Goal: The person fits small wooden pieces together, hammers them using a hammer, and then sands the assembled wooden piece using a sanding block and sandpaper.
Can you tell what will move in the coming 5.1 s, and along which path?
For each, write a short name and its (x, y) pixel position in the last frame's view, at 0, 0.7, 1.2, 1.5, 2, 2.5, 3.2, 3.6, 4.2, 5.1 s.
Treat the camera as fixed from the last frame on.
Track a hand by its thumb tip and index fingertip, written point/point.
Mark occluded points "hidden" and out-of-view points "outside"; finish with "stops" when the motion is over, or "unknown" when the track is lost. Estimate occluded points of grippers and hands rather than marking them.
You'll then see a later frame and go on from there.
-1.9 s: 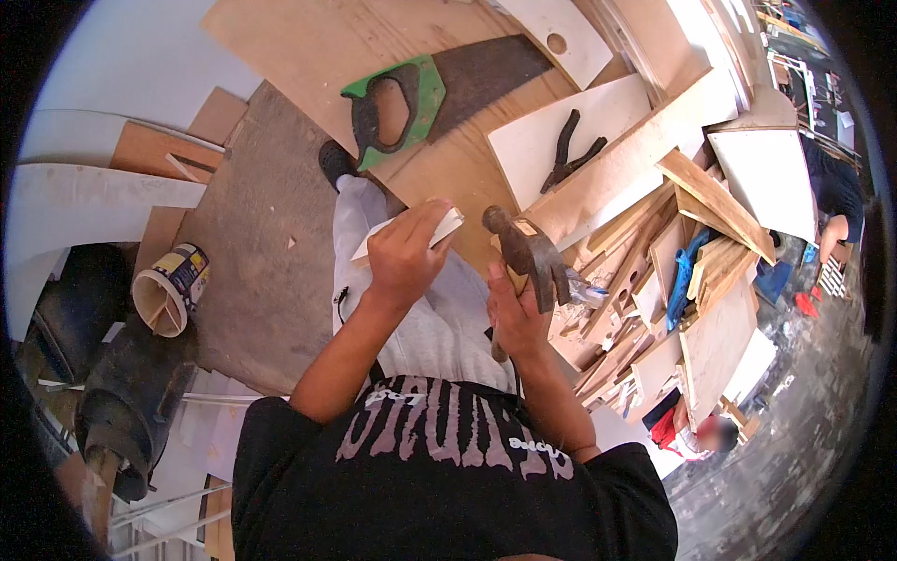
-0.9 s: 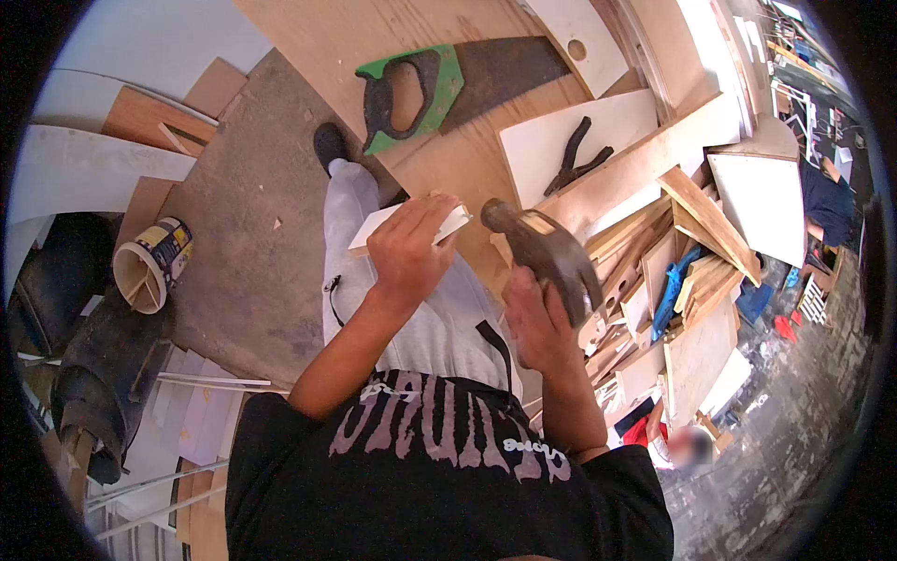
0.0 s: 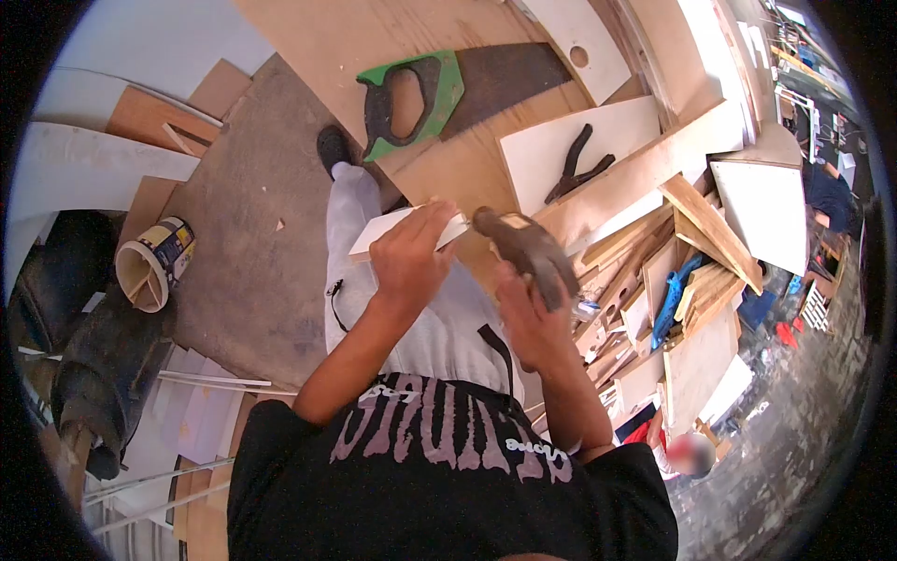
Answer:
claw hammer with wooden handle: (524, 250) (495, 207) (506, 228) (505, 234) (502, 235) (521, 246) (519, 268) (512, 264) (520, 259) (533, 265)
right hand: (498, 282)/(497, 260) (471, 223)/(488, 209) (467, 221)/(491, 210) (468, 223)/(490, 212) (469, 224)/(486, 213) (484, 238)/(505, 224) (493, 281)/(496, 268) (489, 278)/(491, 266) (496, 275)/(498, 261) (498, 289)/(504, 273)

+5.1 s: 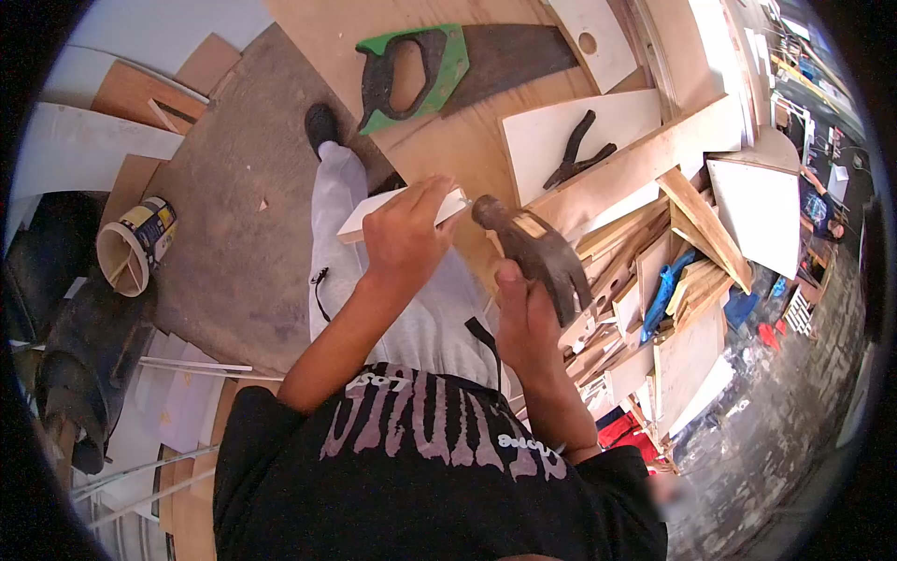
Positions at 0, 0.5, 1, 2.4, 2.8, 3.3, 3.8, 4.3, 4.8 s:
claw hammer with wooden handle: (534, 251) (534, 246) (523, 235) (515, 207) (520, 208) (530, 246) (525, 237) (519, 236) (540, 255)
left hand: (453, 216)/(449, 182) (452, 215)/(445, 180) (453, 213)/(447, 181) (451, 217)/(446, 183) (457, 221)/(457, 187) (462, 210)/(465, 195) stops
right hand: (497, 274)/(503, 258) (494, 270)/(499, 253) (496, 253)/(499, 234) (458, 211)/(462, 205) (465, 215)/(468, 199) (501, 261)/(502, 252) (493, 255)/(504, 236) (498, 260)/(510, 227) (502, 266)/(506, 241)

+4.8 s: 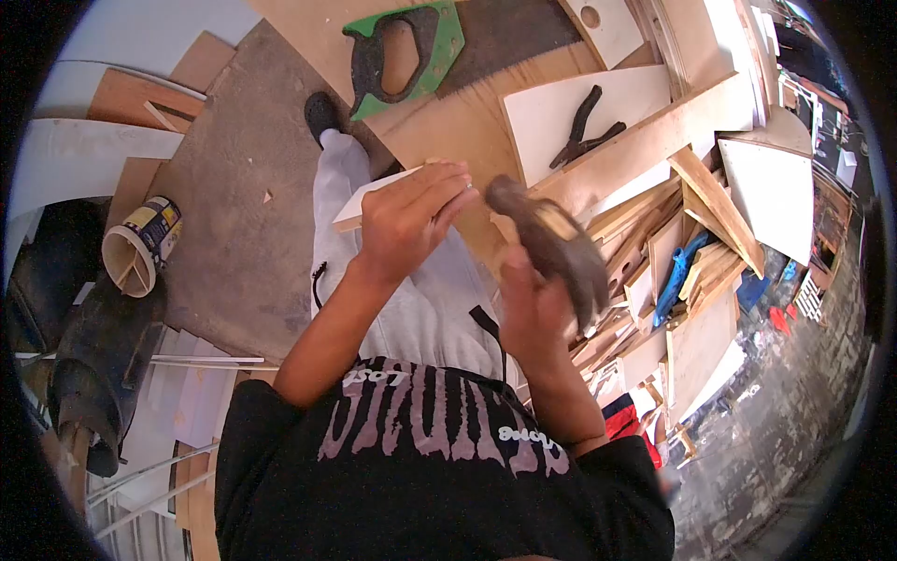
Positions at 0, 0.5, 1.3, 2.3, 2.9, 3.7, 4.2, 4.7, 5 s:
claw hammer with wooden handle: (547, 241) (557, 237) (538, 226) (564, 246) (568, 274) (587, 257) (599, 249) (635, 207) (637, 182)
small plywood piece with edge strips: (392, 195) (393, 195) (393, 194) (393, 195) (411, 189) (531, 112) (542, 130) (526, 146) (511, 156)
left hand: (459, 196)/(462, 179) (462, 196)/(461, 182) (460, 193)/(457, 180) (463, 195)/(456, 178) (446, 197)/(446, 166) (558, 133)/(561, 113) (558, 140)/(573, 113) (553, 153)/(558, 124) (557, 157)/(558, 125)
right hand: (505, 254)/(510, 226) (506, 250)/(509, 219) (492, 245)/(501, 231) (498, 259)/(504, 240) (531, 281)/(538, 252) (568, 253)/(564, 237) (588, 249)/(577, 233) (618, 215)/(612, 197) (620, 185)/(619, 166)

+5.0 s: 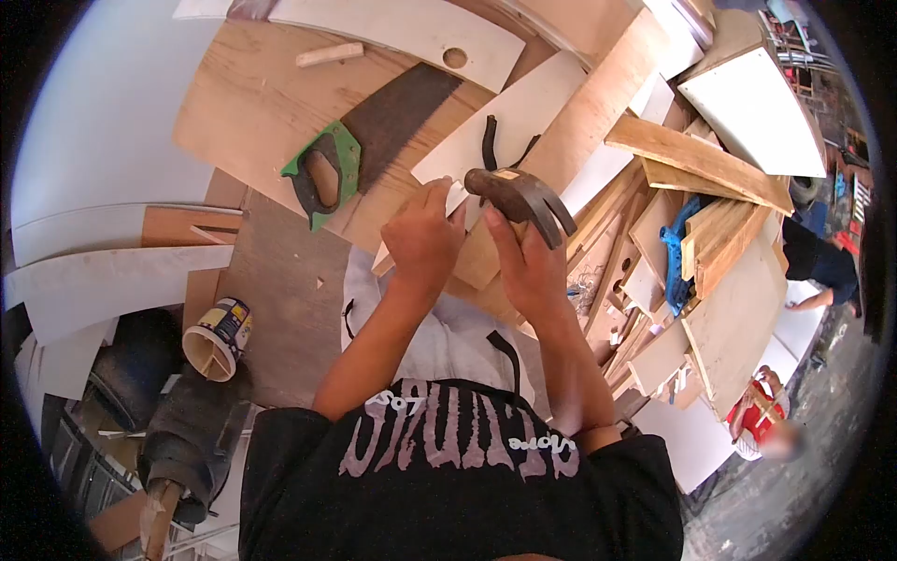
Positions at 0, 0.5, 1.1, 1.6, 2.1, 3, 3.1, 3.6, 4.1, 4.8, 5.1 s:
claw hammer with wooden handle: (517, 199) (511, 194) (520, 192) (506, 206) (539, 176) (530, 178) (509, 190) (526, 174) (505, 193) (517, 183) (520, 178)
right hand: (492, 213)/(497, 192) (485, 210)/(494, 190) (493, 219)/(501, 196) (482, 230)/(485, 207) (503, 194)/(503, 180) (496, 203)/(497, 181) (492, 210)/(490, 192) (500, 194)/(498, 176) (485, 205)/(488, 187) (491, 218)/(504, 216) (492, 204)/(501, 199)

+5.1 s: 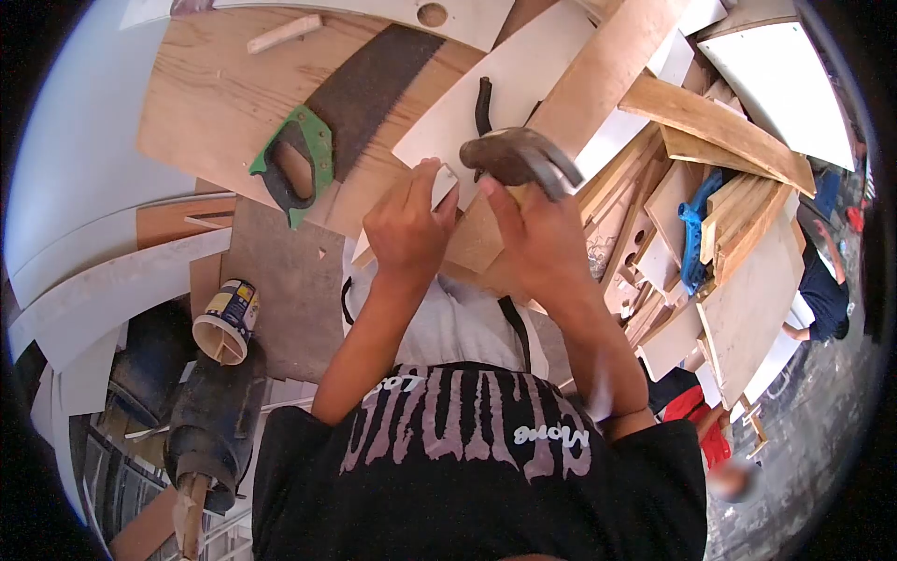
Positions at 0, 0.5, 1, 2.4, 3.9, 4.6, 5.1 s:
claw hammer with wooden handle: (519, 158) (501, 174) (539, 177) (399, 443) (347, 535) (449, 537) (518, 431)
small plywood piece with edge strips: (408, 209) (407, 212) (403, 205) (243, 419) (185, 413) (228, 463) (298, 377)
left hand: (450, 191)/(434, 161) (452, 189)/(437, 160) (448, 189)/(429, 160) (219, 435)/(248, 383) (181, 432)/(163, 374) (220, 448)/(76, 429) (212, 368)/(191, 282)
right hand: (486, 193)/(497, 182) (469, 201)/(485, 177) (505, 201)/(525, 203) (297, 415)/(330, 422) (330, 548)/(323, 508) (288, 510)/(352, 482) (368, 438)/(436, 390)

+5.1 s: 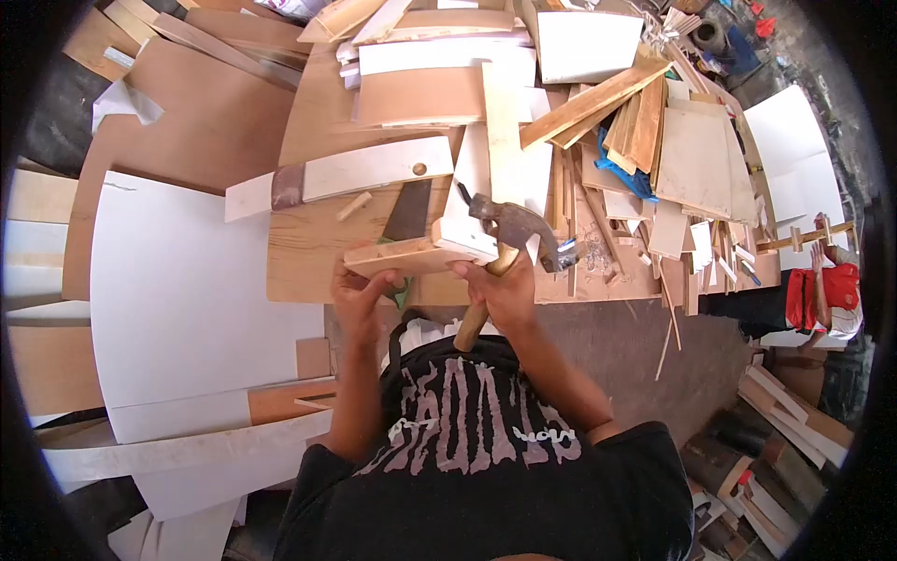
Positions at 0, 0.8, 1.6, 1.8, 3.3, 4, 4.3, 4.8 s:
claw hammer with wooden handle: (514, 234) (529, 240) (507, 197) (493, 210) (534, 175) (473, 187) (433, 200) (403, 175)
small plywood piece with edge strips: (421, 251) (445, 232) (452, 236) (450, 237) (437, 229) (380, 237) (347, 245) (341, 241)
left hand: (382, 267)/(371, 240) (447, 241)/(438, 230) (453, 242)/(447, 236) (452, 243)/(446, 236) (435, 240)/(422, 235) (362, 243)/(369, 243) (329, 252)/(334, 248) (325, 261)/(311, 243)
right hand: (455, 264)/(475, 240) (510, 253)/(521, 252) (505, 196)/(506, 218) (493, 209)/(496, 230) (531, 177)/(528, 195) (469, 195)/(465, 219) (419, 211)/(424, 227) (376, 200)/(401, 184)

